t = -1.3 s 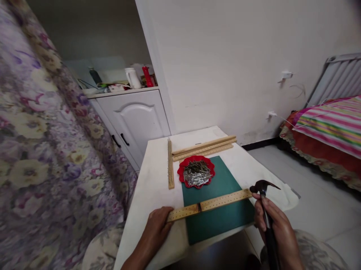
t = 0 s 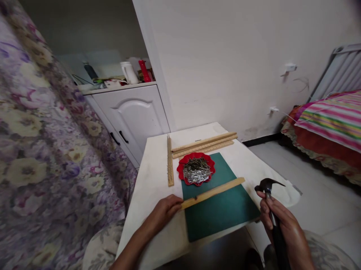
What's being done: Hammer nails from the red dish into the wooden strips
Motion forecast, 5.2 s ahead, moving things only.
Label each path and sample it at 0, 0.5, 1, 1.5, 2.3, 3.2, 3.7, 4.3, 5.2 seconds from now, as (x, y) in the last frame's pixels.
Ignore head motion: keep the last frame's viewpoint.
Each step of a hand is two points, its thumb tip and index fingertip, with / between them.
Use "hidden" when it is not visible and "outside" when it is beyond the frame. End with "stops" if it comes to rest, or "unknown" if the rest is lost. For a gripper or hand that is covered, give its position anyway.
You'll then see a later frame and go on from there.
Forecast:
claw hammer with black grip: (272, 213) (265, 212) (261, 209) (252, 204) (248, 205) (253, 209) (278, 214) (272, 212) (254, 199)
wooden strip with holes and dark knot: (197, 199) (191, 204) stops
metal nail: hidden hidden hidden hidden hidden (242, 199) (244, 179) (245, 180) (241, 181)
left hand: (181, 205)/(185, 204) (175, 214)/(180, 205) (192, 194)/(195, 191) (202, 175)/(202, 175) (198, 176)/(201, 178) (235, 196)/(236, 199) (238, 180)/(240, 183) (239, 182)/(241, 184) (238, 183)/(241, 187)
right hand: (268, 199)/(260, 192) (261, 199)/(253, 192) (258, 198)/(250, 192) (249, 197)/(241, 194) (243, 199)/(237, 195) (248, 199)/(244, 196) (275, 199)/(266, 194) (270, 198)/(259, 195) (249, 184)/(241, 184)

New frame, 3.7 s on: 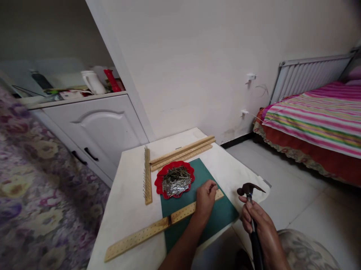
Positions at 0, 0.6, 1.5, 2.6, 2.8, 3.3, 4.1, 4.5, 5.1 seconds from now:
claw hammer with black grip: (252, 217) (246, 216) (229, 205) (234, 212) (234, 212) (230, 212) (237, 212) (234, 213) (233, 211)
wooden strip with holes and dark knot: (169, 221) (169, 221) (169, 221) (166, 220) (162, 221) (161, 222) (162, 221) (165, 218) (165, 218)
metal nail: (217, 187) (218, 188) (214, 189) (213, 195) (211, 198) (212, 197) (211, 194) stops
left hand: (216, 187)/(218, 190) (217, 189)/(220, 191) (217, 190)/(220, 194) (215, 194)/(218, 196) (213, 197)/(217, 199) (214, 197)/(217, 200) (213, 208)/(211, 198) (208, 202)/(208, 196) (181, 188)/(183, 189)
right hand: (248, 201)/(241, 197) (243, 201)/(234, 199) (223, 191)/(218, 192) (229, 195)/(224, 195) (229, 196)/(223, 197) (225, 198)/(219, 198) (232, 198)/(225, 197) (229, 199)/(222, 198) (229, 199)/(222, 199)

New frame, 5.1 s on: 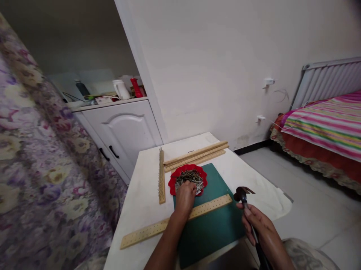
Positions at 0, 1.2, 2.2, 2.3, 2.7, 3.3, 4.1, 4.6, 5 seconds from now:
claw hammer with black grip: (250, 220) (247, 217) (251, 220) (252, 220) (253, 220) (247, 213) (251, 217) stops
left hand: (194, 190)/(196, 192) (221, 208)/(222, 212) (227, 196)/(228, 197) (227, 194)/(229, 196) (227, 195)/(230, 197) (228, 196)/(231, 198) (227, 199)/(230, 200) (195, 187)/(198, 189) (197, 186)/(198, 189)
right hand: (246, 207)/(238, 206) (237, 206)/(236, 204) (242, 203)/(240, 202) (244, 203)/(241, 202) (244, 204)/(242, 203) (242, 198)/(235, 198) (245, 201)/(239, 201) (244, 205)/(238, 204) (245, 206)/(238, 205)

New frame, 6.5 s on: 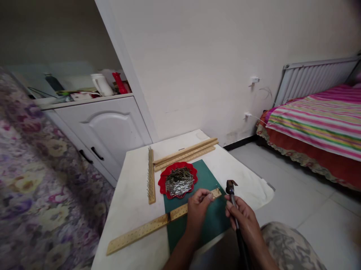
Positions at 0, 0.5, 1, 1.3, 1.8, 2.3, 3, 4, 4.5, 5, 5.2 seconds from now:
claw hammer with black grip: (235, 214) (237, 212) (237, 213) (229, 209) (225, 207) (228, 210) (230, 211) (231, 211) (241, 211) stops
left hand: (213, 195)/(213, 198) (212, 189)/(214, 192) (212, 189)/(215, 190) (213, 189)/(215, 191) (212, 191)/(214, 194) (211, 194)/(214, 195) (189, 182)/(189, 185) (199, 192)/(201, 193) (213, 192)/(214, 195) (215, 192)/(218, 195) (215, 192)/(218, 195)
right hand: (227, 201)/(225, 198) (230, 200)/(228, 198) (230, 200)/(227, 198) (225, 192)/(218, 194) (218, 191)/(212, 194) (224, 196)/(218, 197) (226, 198)/(219, 199) (223, 200)/(220, 197) (234, 197)/(231, 195) stops

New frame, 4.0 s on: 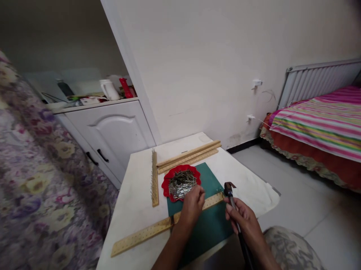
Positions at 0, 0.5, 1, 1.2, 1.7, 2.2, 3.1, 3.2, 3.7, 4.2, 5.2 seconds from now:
claw hammer with black grip: (236, 215) (246, 215) (247, 215) (245, 216) (233, 216) (241, 216) (240, 217) (240, 216) (239, 218) (234, 218) (234, 219)
metal nail: hidden hidden hidden hidden hidden hidden hidden hidden hidden (211, 204) (212, 196)
left hand: (202, 195)/(205, 196) (216, 196)/(218, 198) (219, 196)/(222, 198) (219, 195)/(221, 198) (218, 198)/(221, 201) (219, 197)/(222, 199) (189, 189)/(190, 190) (190, 189)/(190, 191) (189, 187)/(190, 190) (210, 198)/(209, 200) (220, 215)/(225, 220)
right hand: (227, 203)/(224, 201) (238, 201)/(235, 198) (239, 202)/(236, 200) (240, 201)/(234, 201) (227, 199)/(221, 202) (235, 199)/(227, 201) (236, 203)/(229, 203) (236, 204)/(228, 202) (236, 203)/(228, 203) (223, 210)/(223, 204) (225, 214)/(224, 209)

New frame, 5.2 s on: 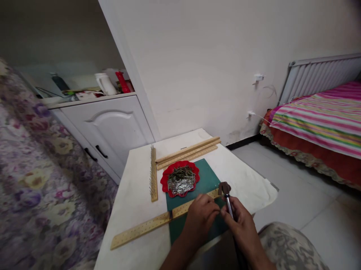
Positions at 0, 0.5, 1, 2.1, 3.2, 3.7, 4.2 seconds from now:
claw hammer with black grip: (232, 214) (238, 213) (237, 212) (224, 211) (244, 216) (239, 215) (232, 211)
left hand: (218, 211)/(222, 215) (211, 190)/(212, 190) (212, 190)/(213, 191) (211, 194)/(213, 195) (201, 198)/(205, 193) (187, 184)/(188, 187) (189, 188)/(190, 191)
right hand: (222, 210)/(222, 204) (229, 201)/(227, 197) (229, 202)/(227, 197) (217, 194)/(213, 197) (240, 202)/(232, 199) (236, 203)/(230, 203) (224, 200)/(223, 197)

